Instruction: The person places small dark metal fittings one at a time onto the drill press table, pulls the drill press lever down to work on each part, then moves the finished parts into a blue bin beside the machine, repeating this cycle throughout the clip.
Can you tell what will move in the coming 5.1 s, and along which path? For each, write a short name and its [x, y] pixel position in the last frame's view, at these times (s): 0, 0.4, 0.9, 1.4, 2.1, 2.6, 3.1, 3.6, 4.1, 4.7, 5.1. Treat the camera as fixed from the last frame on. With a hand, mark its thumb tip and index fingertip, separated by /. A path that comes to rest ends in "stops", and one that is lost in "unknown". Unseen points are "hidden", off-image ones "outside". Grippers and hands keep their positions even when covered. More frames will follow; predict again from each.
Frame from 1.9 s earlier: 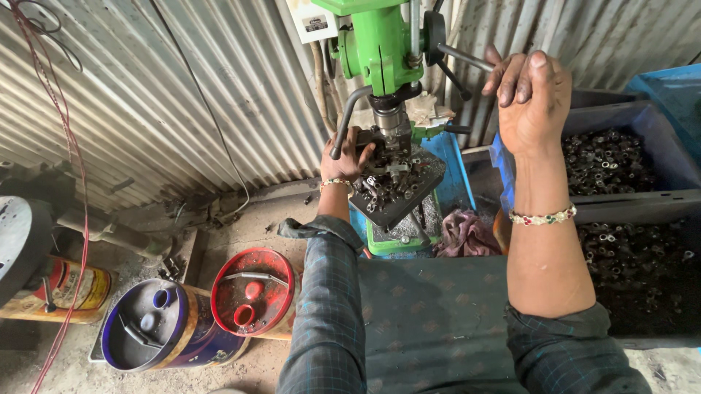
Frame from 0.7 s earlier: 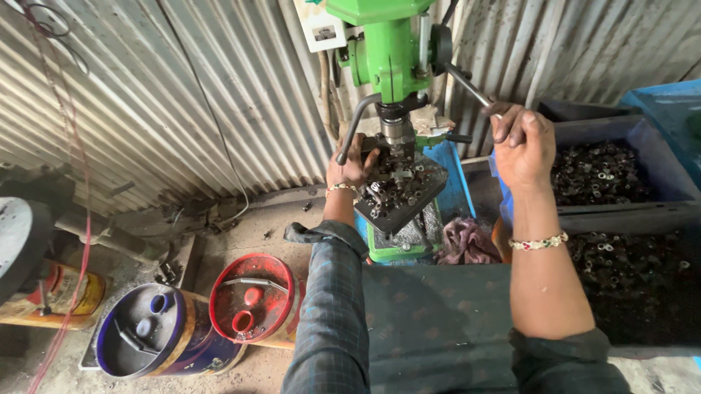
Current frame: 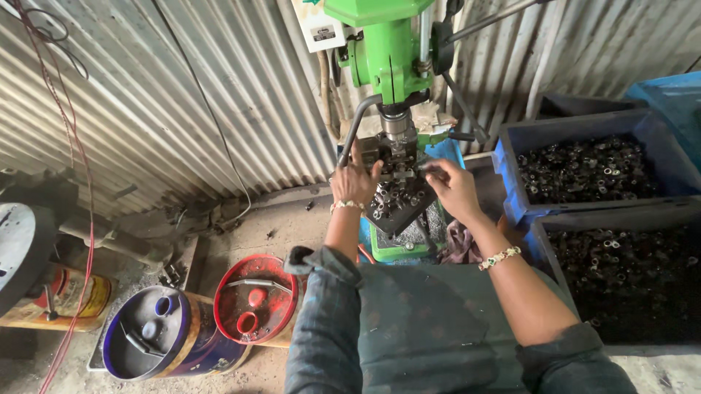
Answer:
drill press feed lever: [498, 16] [498, 16] [498, 16] [498, 16] [498, 16] [498, 16] [498, 16] [498, 16] [498, 16] [500, 40] [501, 55]
dark metal jig clamp handle: [356, 160] [341, 181] [342, 178] [347, 174] [342, 177] [342, 176] [343, 175] [343, 175] [340, 169] [357, 148] [356, 145]
small dark metal fitting: [405, 174] [418, 162] [427, 180] [526, 262] hidden hidden hidden hidden hidden hidden hidden
small dark metal fitting: hidden hidden hidden hidden [403, 180] [403, 166] [411, 172] [407, 165] [402, 173] stops
left hand: [379, 161]/[348, 135] [372, 188]/[343, 177] [368, 162]/[334, 164] [369, 162]/[336, 166] [370, 162]/[339, 166] [372, 162]/[340, 164] [372, 162]/[340, 166] [373, 163]/[343, 168] [361, 159]/[328, 159] [369, 150]/[357, 141] [371, 150]/[356, 134]
right hand: [427, 176]/[427, 165] [416, 163]/[417, 147] [446, 185]/[451, 178] [545, 256]/[548, 249] [403, 189]/[403, 177] [405, 169]/[407, 162] [410, 176]/[411, 165] [403, 158]/[411, 152] [430, 158]/[437, 147] unknown

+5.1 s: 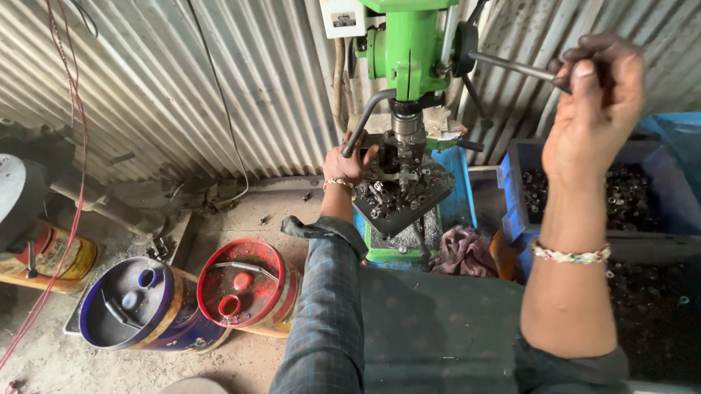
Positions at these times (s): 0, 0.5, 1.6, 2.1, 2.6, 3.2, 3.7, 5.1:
drill press feed lever: [521, 68] [517, 73] [512, 82] [512, 86] [502, 107] [523, 27] stops
dark metal jig clamp handle: [363, 141] [362, 141] [362, 141] [363, 140] [363, 140] [336, 165] [330, 176] [338, 167]
left hand: [377, 147]/[364, 130] [380, 145]/[365, 127] [381, 145]/[363, 126] [382, 146]/[364, 127] [376, 143]/[362, 125] [363, 153]/[329, 148] [369, 161]/[336, 150] [370, 159]/[339, 151]
right hand: [577, 60]/[588, 47] [575, 74]/[584, 63] [565, 96]/[575, 87] [562, 105]/[572, 95] [547, 136]/[558, 126] [416, 168]/[421, 152] [411, 182]/[414, 173] [418, 171]/[421, 162]

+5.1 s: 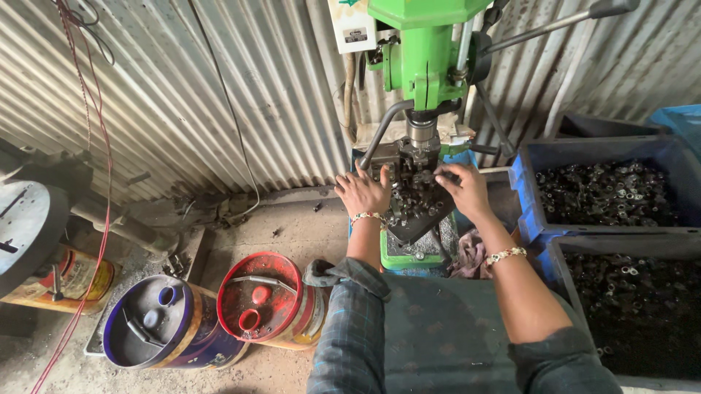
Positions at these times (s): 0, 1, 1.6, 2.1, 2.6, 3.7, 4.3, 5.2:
drill press feed lever: [548, 30] [548, 30] [528, 63] [529, 73] [527, 75] [526, 82] [524, 86] [523, 88]
dark metal jig clamp handle: [353, 177] [375, 154] stops
small dark metal fitting: [435, 175] [422, 183] stops
left hand: [384, 168]/[352, 161] [393, 162]/[379, 129] [393, 166]/[379, 137] [390, 167]/[378, 140] [391, 167]/[377, 140] [392, 167]/[377, 138] [393, 166]/[378, 136] [397, 163]/[380, 132]
right hand: [434, 177]/[436, 168] [588, 146]/[587, 143] [627, 52]/[594, 70] [610, 84]/[579, 95] [609, 92]/[576, 103] [606, 105]/[577, 115] [601, 112]/[576, 119] [598, 117]/[573, 128]

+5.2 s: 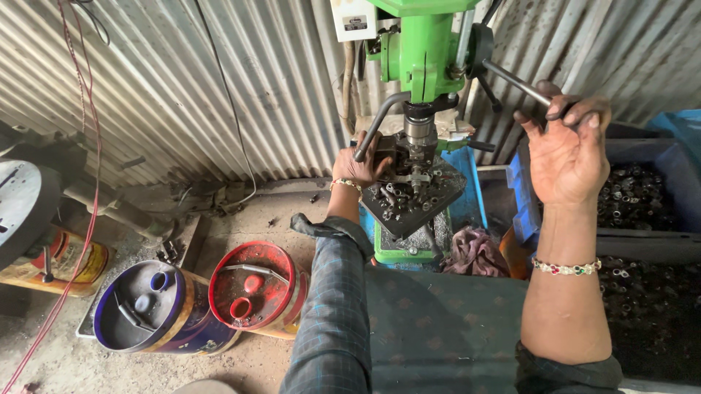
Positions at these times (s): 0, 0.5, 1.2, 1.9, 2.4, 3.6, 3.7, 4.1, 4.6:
drill press feed lever: [521, 85] [520, 89] [550, 25] stops
dark metal jig clamp handle: [372, 147] [374, 144] [362, 161] [352, 167] [352, 164] [354, 166] [355, 165] [354, 163] [374, 147]
left hand: [393, 157]/[378, 125] [393, 157]/[379, 124] [377, 163]/[361, 158] [381, 158]/[347, 153] [383, 157]/[355, 158] [387, 158]/[362, 159] [387, 158]/[363, 161] [385, 158]/[356, 148] [391, 152]/[377, 139]
right hand: [596, 119]/[571, 128] [588, 131]/[566, 141] [497, 177]/[494, 169] [427, 184]/[430, 174] [532, 195]/[549, 173] [418, 179]/[428, 159] [416, 176]/[430, 156] [423, 167]/[444, 153] [669, 70]/[666, 44]

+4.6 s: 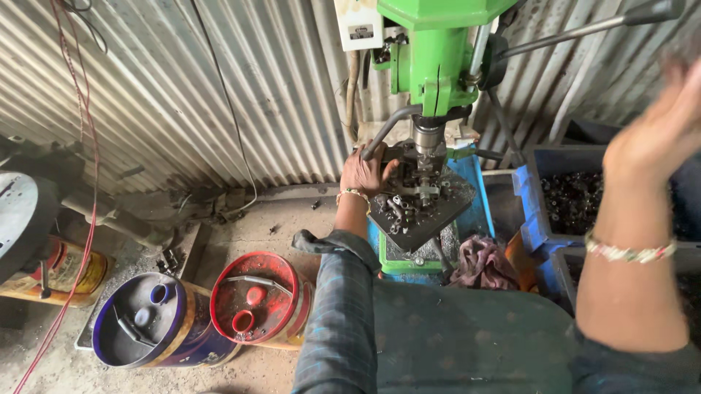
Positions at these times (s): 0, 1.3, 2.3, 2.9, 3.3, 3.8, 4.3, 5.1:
drill press feed lever: [572, 34] [540, 83] [540, 91] [540, 96] [531, 105] [563, 35] stops
dark metal jig clamp handle: [380, 155] [378, 154] [378, 153] [378, 153] [379, 153] [358, 175] stops
small dark metal fitting: [426, 190] [426, 190] [426, 190] [426, 190] [426, 190] [426, 190] [433, 175] hidden
left hand: [398, 161]/[383, 148] [394, 158]/[378, 142] [394, 158]/[377, 142] [394, 158]/[378, 140] [395, 157]/[378, 141] [376, 171]/[352, 159] [386, 165]/[351, 159] [388, 166]/[359, 171]
right hand: [696, 79]/[691, 52] [618, 81]/[606, 56] [609, 102]/[596, 85] [607, 113]/[594, 95] [592, 129]/[586, 118] [506, 184]/[511, 174] [427, 176]/[432, 166] [454, 199]/[453, 185]

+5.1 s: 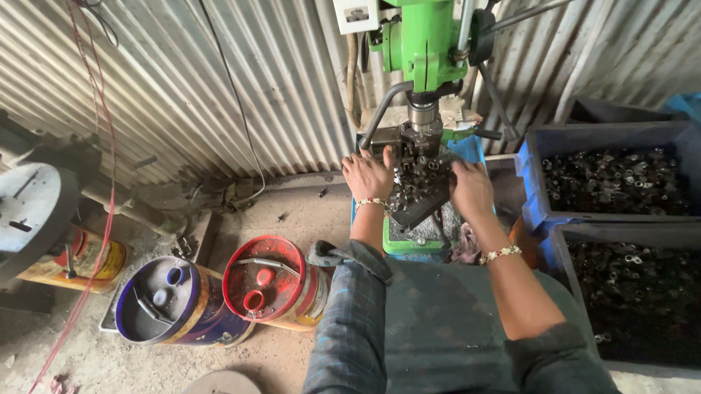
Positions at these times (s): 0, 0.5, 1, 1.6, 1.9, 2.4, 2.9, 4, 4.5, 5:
drill press feed lever: [537, 12] [537, 12] [537, 12] [537, 12] [537, 12] [537, 12] [544, 13] [525, 54] [524, 58] [525, 60]
dark metal jig clamp handle: [357, 160] [359, 159] [359, 160] [360, 159] [361, 158] [372, 141] [381, 136] stops
small dark metal fitting: hidden [446, 163] [424, 168] [416, 157] [421, 162] [424, 167] stops
left hand: [388, 147]/[361, 153] [389, 148]/[366, 155] [390, 147]/[366, 153] [392, 147]/[365, 150] [389, 146]/[356, 141] [392, 137]/[364, 119] [405, 144]/[385, 116] [401, 143]/[382, 117] stops
right hand: [453, 178]/[452, 164] [454, 170]/[452, 154] [419, 165]/[417, 157] [419, 150]/[419, 141] [439, 154]/[440, 148] [588, 129]/[605, 117] outside [615, 40]/[589, 98] [606, 53]/[585, 108] [604, 56]/[583, 114]

